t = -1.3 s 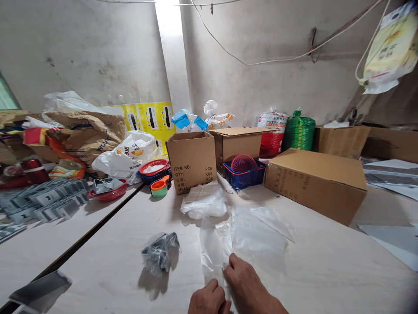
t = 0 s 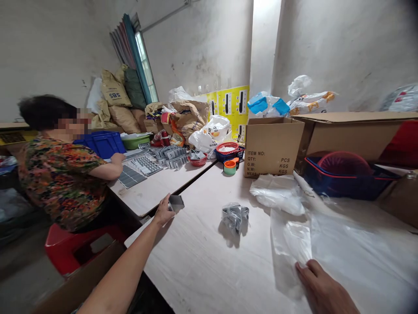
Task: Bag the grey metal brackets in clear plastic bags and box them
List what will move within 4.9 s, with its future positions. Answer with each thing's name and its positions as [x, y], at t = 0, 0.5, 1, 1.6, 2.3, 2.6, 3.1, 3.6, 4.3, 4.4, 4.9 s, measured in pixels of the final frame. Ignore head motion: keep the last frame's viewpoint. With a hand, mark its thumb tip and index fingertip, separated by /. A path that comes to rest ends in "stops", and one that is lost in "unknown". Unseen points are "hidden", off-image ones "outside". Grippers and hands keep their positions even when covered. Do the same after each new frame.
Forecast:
grey metal bracket: [175, 203] [196, 220] [287, 282] [299, 304] [285, 284] [276, 269] [282, 262] [299, 279] [294, 280] [295, 278] [313, 271]
clear plastic bag: [292, 242] [297, 243] [294, 246] [278, 252] [288, 254] [285, 250] [289, 248] [288, 258] [278, 251] [279, 251] [282, 252]
left hand: [175, 211]/[170, 194] [194, 226]/[191, 214] [278, 285]/[276, 268] [290, 300]/[288, 297] [276, 271]/[270, 277] [269, 257]/[266, 266] [275, 257]/[270, 263] [275, 255]/[274, 264] [278, 268]/[276, 274] [277, 266]/[272, 273] [278, 266]/[269, 266]
right hand: [304, 277]/[299, 280] [305, 275]/[305, 282] [304, 271]/[304, 276] [304, 275]/[302, 277] [306, 277]/[292, 266] [305, 279]/[289, 267] [296, 283]/[288, 280] [305, 274]/[300, 283] [305, 271]/[301, 283] [305, 268]/[303, 280] [321, 261]/[316, 271]

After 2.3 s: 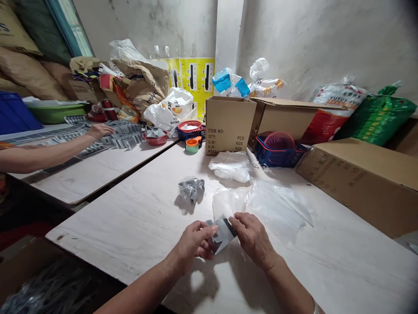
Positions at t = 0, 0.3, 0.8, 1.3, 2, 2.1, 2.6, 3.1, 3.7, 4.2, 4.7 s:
grey metal bracket: [221, 234] [216, 224] [221, 219] [230, 227] [227, 228] [228, 227] [241, 219] [239, 225] [238, 232] stops
clear plastic bag: [228, 212] [226, 209] [229, 207] [226, 214] [219, 211] [220, 211] [223, 212] [230, 222] [228, 231] [234, 232] [230, 231]
left hand: [216, 226]/[212, 232] [211, 217]/[210, 225] [216, 215]/[213, 222] [216, 214]/[216, 222] [218, 224]/[216, 228] [217, 222]/[213, 228] [219, 222]/[213, 224] [227, 230]/[224, 228] [213, 214]/[211, 223] [229, 232]/[226, 228] [216, 217]/[215, 219]
right hand: [238, 225]/[229, 220] [237, 226]/[227, 221] [231, 231]/[225, 230] [236, 222]/[232, 230] [236, 220]/[233, 230] [236, 218]/[235, 228] [247, 211]/[244, 219] [247, 216]/[242, 223] [246, 220]/[243, 228] [251, 222]/[244, 229] [249, 221]/[240, 225]

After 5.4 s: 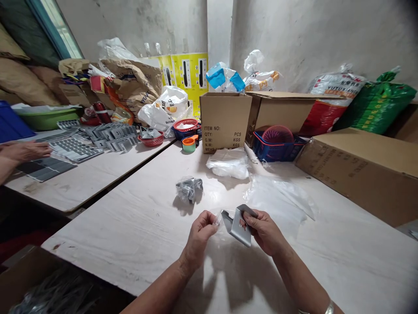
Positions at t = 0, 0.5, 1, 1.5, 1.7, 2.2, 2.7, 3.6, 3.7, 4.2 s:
grey metal bracket: [238, 225] [239, 229] [237, 226] [232, 230] [233, 232] [228, 222] [230, 220] [231, 230] [230, 229] [224, 248]
clear plastic bag: [230, 227] [231, 227] [230, 225] [230, 229] [232, 232] [228, 225] [229, 222] [231, 233] [228, 233] [224, 251]
left hand: [217, 227]/[215, 226] [218, 220]/[214, 227] [229, 232]/[228, 235] [224, 228]/[219, 235] [225, 230]/[219, 237] [221, 222]/[215, 229] [220, 224]/[215, 232] [215, 217]/[217, 226] [213, 211]/[214, 215] [223, 209]/[216, 219]
right hand: [244, 214]/[244, 224] [244, 217]/[246, 229] [241, 215]/[243, 227] [244, 225]/[241, 237] [244, 235]/[240, 237] [243, 228]/[248, 228] [243, 223]/[242, 213] [245, 224]/[234, 222] [245, 227]/[235, 222] [237, 242]/[227, 247]

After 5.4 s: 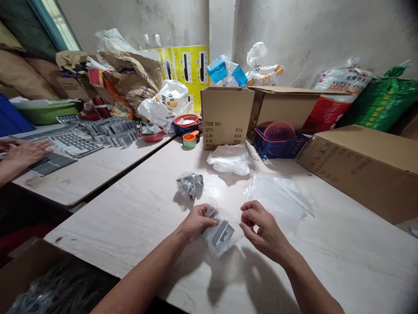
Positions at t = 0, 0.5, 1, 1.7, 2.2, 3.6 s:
grey metal bracket: [219, 233] [214, 226] [217, 229] [224, 233] [227, 229] [225, 235]
clear plastic bag: [219, 235] [215, 228] [218, 230] [229, 238] [233, 233] [225, 235]
left hand: [221, 222]/[219, 216] [218, 217]/[215, 214] [221, 224]/[221, 219] [228, 220]/[226, 207] [220, 225]/[217, 225] [214, 228]/[213, 232]
right hand: [242, 223]/[243, 227] [238, 239]/[235, 228] [237, 230]/[233, 231] [237, 230]/[226, 229] [241, 224]/[237, 225] [240, 243]/[227, 235]

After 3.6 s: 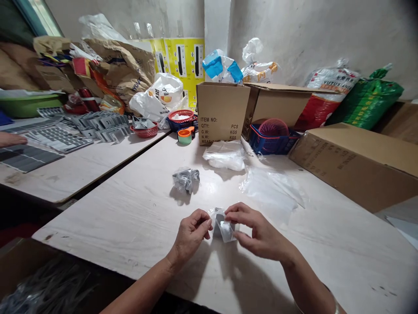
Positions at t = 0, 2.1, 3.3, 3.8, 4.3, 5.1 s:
grey metal bracket: [222, 226] [184, 183] [184, 182] hidden hidden hidden
clear plastic bag: [222, 226] [182, 186] [183, 185] hidden hidden hidden
clear plastic bag: hidden hidden hidden hidden [287, 195] [227, 204]
left hand: [212, 220]/[211, 224] [176, 179]/[175, 175] [180, 180]/[177, 177] [175, 177]/[167, 170] [227, 204]/[226, 195] [225, 198]/[228, 196]
right hand: [237, 232]/[224, 225] [189, 197]/[190, 178] [193, 195]/[188, 179] [233, 190]/[231, 183] [299, 198]/[294, 197] [231, 229]/[224, 223]

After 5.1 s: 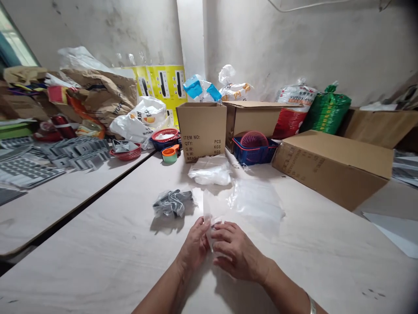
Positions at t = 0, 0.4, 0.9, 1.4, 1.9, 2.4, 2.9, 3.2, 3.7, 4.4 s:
clear plastic bag: [212, 227] [212, 233] [229, 234] [225, 237] [233, 239] [232, 227] [222, 225] [218, 217] stops
left hand: [209, 221]/[214, 217] [208, 224]/[217, 223] [215, 228]/[212, 221] [221, 247]/[227, 225] [215, 230]/[218, 231] [219, 241]/[219, 241] [216, 225]/[211, 232] [216, 224]/[212, 234] [222, 235]/[209, 220] [209, 230]/[211, 226]
right hand: [217, 256]/[209, 250] [232, 219]/[234, 205] [238, 214]/[237, 220] [228, 230]/[225, 236] [251, 206]/[247, 209] [255, 202]/[254, 207] [236, 222]/[242, 211] [222, 240]/[225, 232] [235, 228]/[233, 232] [232, 232]/[225, 236]

